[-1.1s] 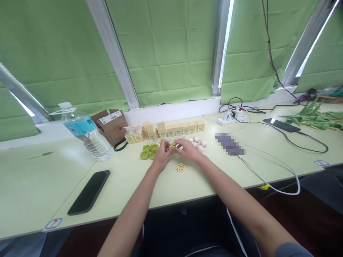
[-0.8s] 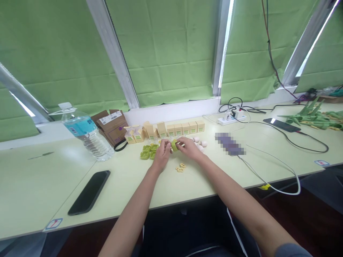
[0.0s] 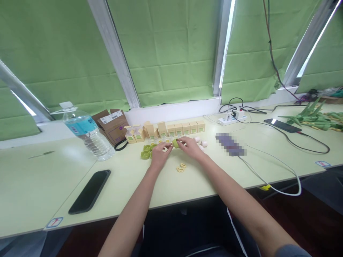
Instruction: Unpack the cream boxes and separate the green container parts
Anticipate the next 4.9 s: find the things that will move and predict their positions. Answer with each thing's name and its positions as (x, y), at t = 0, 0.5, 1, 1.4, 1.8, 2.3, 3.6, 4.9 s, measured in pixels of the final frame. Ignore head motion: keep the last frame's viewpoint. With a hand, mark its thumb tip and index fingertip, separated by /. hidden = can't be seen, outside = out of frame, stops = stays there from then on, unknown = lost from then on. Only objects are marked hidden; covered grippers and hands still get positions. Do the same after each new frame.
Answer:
green plastic container: (175, 143) (175, 144) (175, 144) (175, 145) (174, 144) (174, 144) (173, 146) (168, 145)
left hand: (173, 146)/(173, 145) (172, 147)/(173, 147) (173, 147)/(173, 148) (173, 147)/(174, 147) (172, 147)/(173, 144) (172, 147)/(173, 146) (175, 151)/(177, 142) (171, 148)/(170, 139)
right hand: (178, 143)/(175, 144) (177, 145)/(174, 145) (177, 146)/(174, 146) (177, 146)/(173, 148) (177, 145)/(175, 144) (176, 146)/(175, 145) (177, 147)/(177, 147) (181, 164)/(179, 165)

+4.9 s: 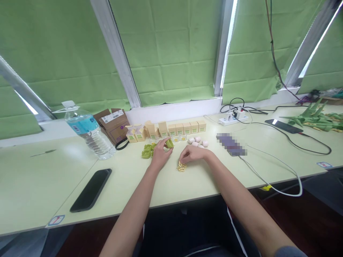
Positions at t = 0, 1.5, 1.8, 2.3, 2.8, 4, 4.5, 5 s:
green plastic container: (169, 144) (136, 147) (137, 149) (136, 149) (139, 150) stops
left hand: (172, 148)/(171, 138) (140, 147)/(134, 145) (142, 148)/(136, 147) (140, 146)/(137, 146) (177, 141)/(180, 142) (173, 133)/(174, 129) (172, 131)/(174, 126) (172, 128)/(173, 124)
right hand: (182, 163)/(180, 165) (179, 157)/(178, 159) (178, 157)/(178, 159) (178, 157)/(178, 159) (178, 155)/(178, 157) (175, 157)/(172, 158) stops

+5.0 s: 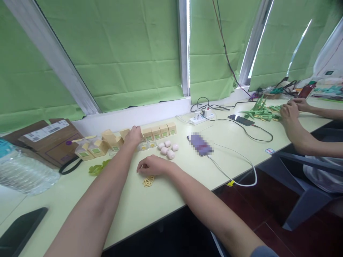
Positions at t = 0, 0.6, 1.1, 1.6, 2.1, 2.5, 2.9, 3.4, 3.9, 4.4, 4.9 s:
small cream cardboard box: (139, 135) (132, 137) (136, 157) (141, 161) (142, 157) (139, 159) (141, 156) (136, 163) (133, 165) (133, 166) (133, 168)
left hand: (139, 136)/(141, 131) (138, 138)/(133, 128) (135, 153)/(130, 147) (143, 161)/(142, 152) (139, 158)/(135, 149) (145, 160)/(136, 151) (147, 161)/(139, 148) (139, 160)/(138, 151) (135, 160)/(137, 154) (133, 160)/(137, 157) (134, 160)/(138, 160)
right hand: (140, 172)/(138, 174) (142, 171)/(139, 172) (142, 156)/(141, 158) (143, 150)/(141, 157) (144, 149)/(144, 149) (142, 151)/(147, 152) (139, 157)/(142, 149) (141, 153)/(141, 155) (139, 157)/(138, 157) (140, 160)/(139, 156) (141, 165)/(137, 159)

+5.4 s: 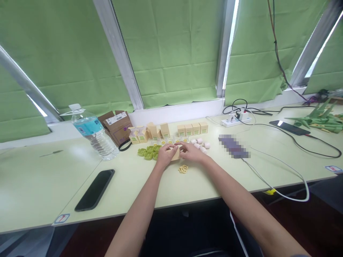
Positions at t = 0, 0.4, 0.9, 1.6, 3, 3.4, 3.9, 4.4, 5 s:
left hand: (177, 147)/(177, 148) (177, 146)/(176, 148) (175, 144)/(175, 148) (179, 145)/(180, 142) (181, 149)/(177, 142) (180, 149)/(178, 143) (181, 150)/(180, 145) (181, 151)/(177, 145) (182, 150)/(175, 144)
right hand: (181, 155)/(174, 146) (182, 154)/(174, 145) (180, 149)/(175, 146) (185, 142)/(183, 136) (179, 145)/(179, 137) (180, 143)/(180, 136) (182, 141)/(179, 136) stops

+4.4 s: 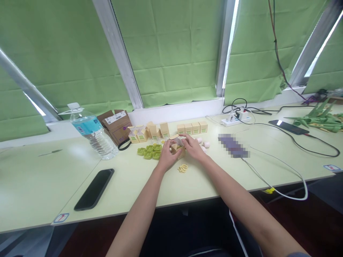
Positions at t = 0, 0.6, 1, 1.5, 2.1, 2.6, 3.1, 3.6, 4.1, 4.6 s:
right hand: (183, 139)/(179, 135) (183, 140)/(180, 136) (182, 140)/(180, 135) (179, 147)/(175, 146) (180, 145)/(176, 144) (181, 144)/(178, 145) (182, 140)/(180, 141) (184, 137)/(182, 139) (187, 134)/(186, 136) (188, 134)/(187, 138)

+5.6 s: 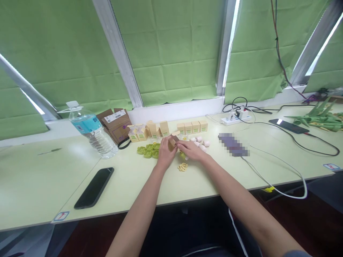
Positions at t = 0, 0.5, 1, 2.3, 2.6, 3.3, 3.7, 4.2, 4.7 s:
green plastic container: (182, 154) (183, 157) (183, 157) (183, 156) (183, 158) (182, 155) (183, 153) (185, 147) (186, 146)
right hand: (178, 144)/(175, 148) (177, 145)/(180, 154) (177, 144)/(179, 152) (178, 148)/(177, 149) (178, 151)/(180, 153) (179, 147)/(179, 149) (179, 145)/(179, 146) (184, 138)/(184, 139) (185, 137)/(185, 139)

